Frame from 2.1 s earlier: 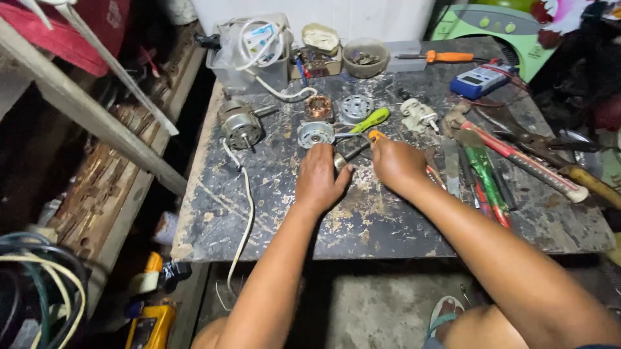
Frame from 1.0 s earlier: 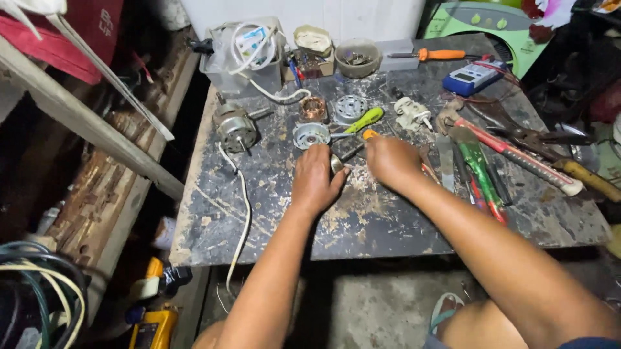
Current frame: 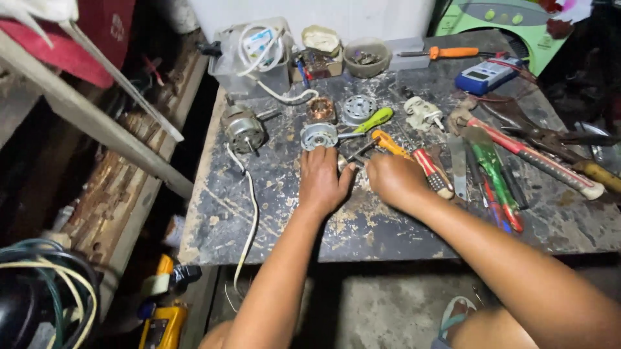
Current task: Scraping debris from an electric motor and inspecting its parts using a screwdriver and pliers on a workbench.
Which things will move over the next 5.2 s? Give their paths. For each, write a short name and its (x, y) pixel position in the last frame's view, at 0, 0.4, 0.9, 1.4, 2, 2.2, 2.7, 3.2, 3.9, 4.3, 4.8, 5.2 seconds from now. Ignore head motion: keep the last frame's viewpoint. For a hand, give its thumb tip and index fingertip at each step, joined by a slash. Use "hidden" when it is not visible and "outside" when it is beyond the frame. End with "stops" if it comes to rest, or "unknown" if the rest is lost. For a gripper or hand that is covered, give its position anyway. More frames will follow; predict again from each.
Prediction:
thin metal file: (360, 159) (369, 161) (381, 165) hidden hidden hidden (431, 215) (403, 174) (389, 154) (385, 158) (380, 163) (377, 166)
left hand: (353, 167)/(336, 161) (354, 169)/(337, 161) (351, 178)/(335, 160) (348, 173)/(330, 157) (344, 175)/(327, 160) (345, 177)/(329, 161) (355, 174)/(337, 146) (357, 180)/(342, 158) (355, 171)/(338, 158) (351, 167)/(340, 163) (356, 176)/(340, 158) (355, 171)/(340, 164)
right hand: (372, 165)/(377, 174) (384, 139)/(389, 149) (395, 184)/(397, 184) (389, 123)/(394, 120) (372, 152)/(370, 157) (384, 115)/(392, 117) (445, 237)/(444, 233) (417, 190)/(414, 184) (401, 171)/(399, 176) (389, 129)/(395, 141) (383, 135)/(385, 146) (388, 182)/(392, 189)

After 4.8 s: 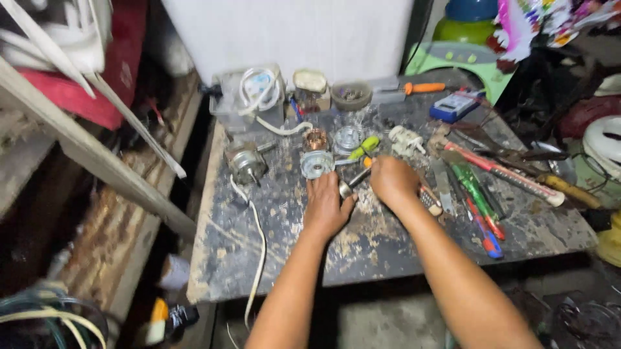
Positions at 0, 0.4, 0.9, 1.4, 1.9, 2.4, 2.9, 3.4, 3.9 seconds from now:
metal motor rotor with shaft: (345, 188) (346, 188) (349, 186) (343, 185) (344, 186) (345, 189) (348, 184) (344, 186) (360, 181)
thin metal file: (377, 185) (374, 188) (385, 204) (374, 194) (370, 177) (374, 173) (368, 182) (360, 187) (362, 185)
left hand: (354, 198)/(339, 184) (354, 194)/(339, 189) (356, 198)/(341, 182) (351, 191)/(337, 182) (353, 196)/(337, 179) (353, 200)/(338, 183) (354, 192)/(342, 180) (355, 198)/(358, 175) (359, 195)/(364, 175)
right hand: (375, 161)/(377, 171) (384, 202)/(388, 209) (396, 224)/(395, 228) (387, 213)/(387, 221) (381, 193)/(381, 204) (383, 181)/(380, 197) (379, 187)/(379, 200) (364, 197)/(368, 194) (499, 231)/(493, 205)

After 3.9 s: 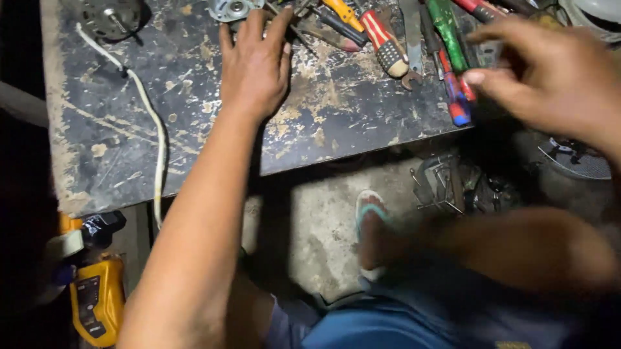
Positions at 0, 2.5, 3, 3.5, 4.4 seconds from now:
metal motor rotor with shaft: (281, 19) outside outside (273, 4) (271, 14)
blue and red screwdriver: (453, 95) (453, 95) (453, 95) (453, 95) (458, 57)
left hand: (284, 47)/(286, 7) (283, 18)/outside (280, 24)/outside (282, 27)/outside (279, 40)/(265, 3)

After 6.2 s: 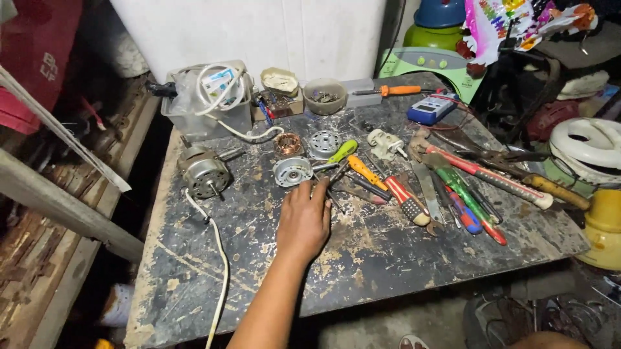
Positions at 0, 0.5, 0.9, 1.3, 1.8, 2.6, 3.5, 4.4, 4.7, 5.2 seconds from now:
metal motor rotor with shaft: (323, 185) (321, 188) (320, 192) (321, 188) (326, 186) (316, 209) (310, 208) (308, 206) (297, 204) (300, 208)
thin metal file: (335, 202) (335, 202) (335, 202) (335, 202) (326, 200) (338, 197) (334, 200) (333, 186) (323, 194) (327, 203)
left hand: (326, 203)/(327, 181) (324, 206)/(322, 182) (323, 210)/(319, 185) (324, 208)/(324, 185) (327, 207)/(328, 183) (318, 220)/(307, 184) (314, 217)/(292, 182) (314, 218)/(297, 199) (306, 210)/(290, 191) (307, 211)/(300, 198)

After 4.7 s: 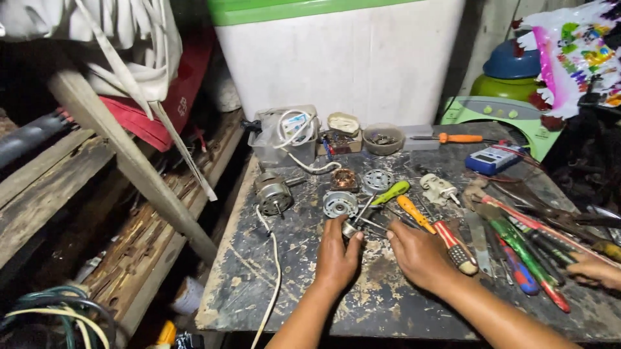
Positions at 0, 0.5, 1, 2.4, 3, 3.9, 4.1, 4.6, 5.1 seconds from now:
metal motor rotor with shaft: (350, 229) (352, 233) (351, 232) (354, 234) (364, 236) (367, 237) (368, 234) stops
thin metal file: (375, 225) (377, 233) (376, 219) (378, 232) (377, 242) (396, 238) stops
white plastic fan gearbox: (439, 189) (439, 189) (439, 189) (439, 189) (439, 189) (439, 189) (439, 189) (437, 188) (488, 186)
left hand: (357, 236)/(346, 217) (359, 236)/(353, 225) (358, 236)/(353, 224) (362, 238)/(350, 215) (366, 241)/(370, 224) stops
right hand: (392, 234)/(393, 236) (392, 232)/(391, 246) (384, 239)/(382, 249) (392, 242)/(390, 248) (387, 252)/(386, 252) (417, 280)/(415, 274) (407, 282)/(406, 280) (451, 200)/(457, 205) (509, 206)/(502, 206)

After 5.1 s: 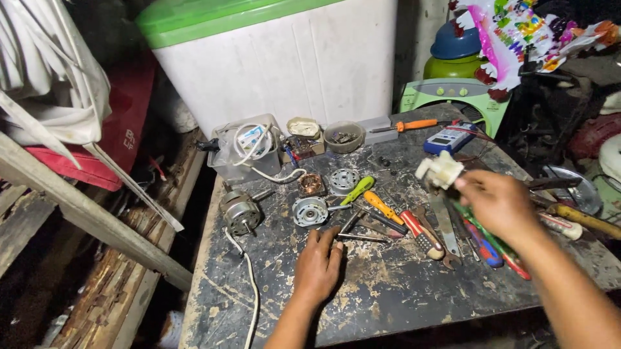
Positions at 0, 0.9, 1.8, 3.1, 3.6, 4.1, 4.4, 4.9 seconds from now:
metal motor rotor with shaft: (338, 236) (338, 239) (330, 241) (318, 252) (317, 254) (320, 253) (320, 252) (318, 259)
thin metal file: (363, 238) (363, 238) (363, 238) (324, 236) (331, 235) (336, 218) (334, 226) (335, 225)
white plastic fan gearbox: (440, 172) (546, 269) stops
left hand: (337, 245)/(335, 230) (340, 246)/(337, 230) (333, 245)/(334, 228) (313, 253)/(304, 235) (316, 255)/(300, 232) (320, 259)/(303, 232) (315, 254)/(304, 233) (312, 252)/(303, 232)
right hand: (462, 187)/(458, 188) (603, 296)/(617, 257) (433, 269)/(428, 249) (336, 239)/(341, 240) (342, 240)/(347, 243) (347, 231)/(355, 233) (347, 239)/(352, 244) (348, 249)/(353, 248)

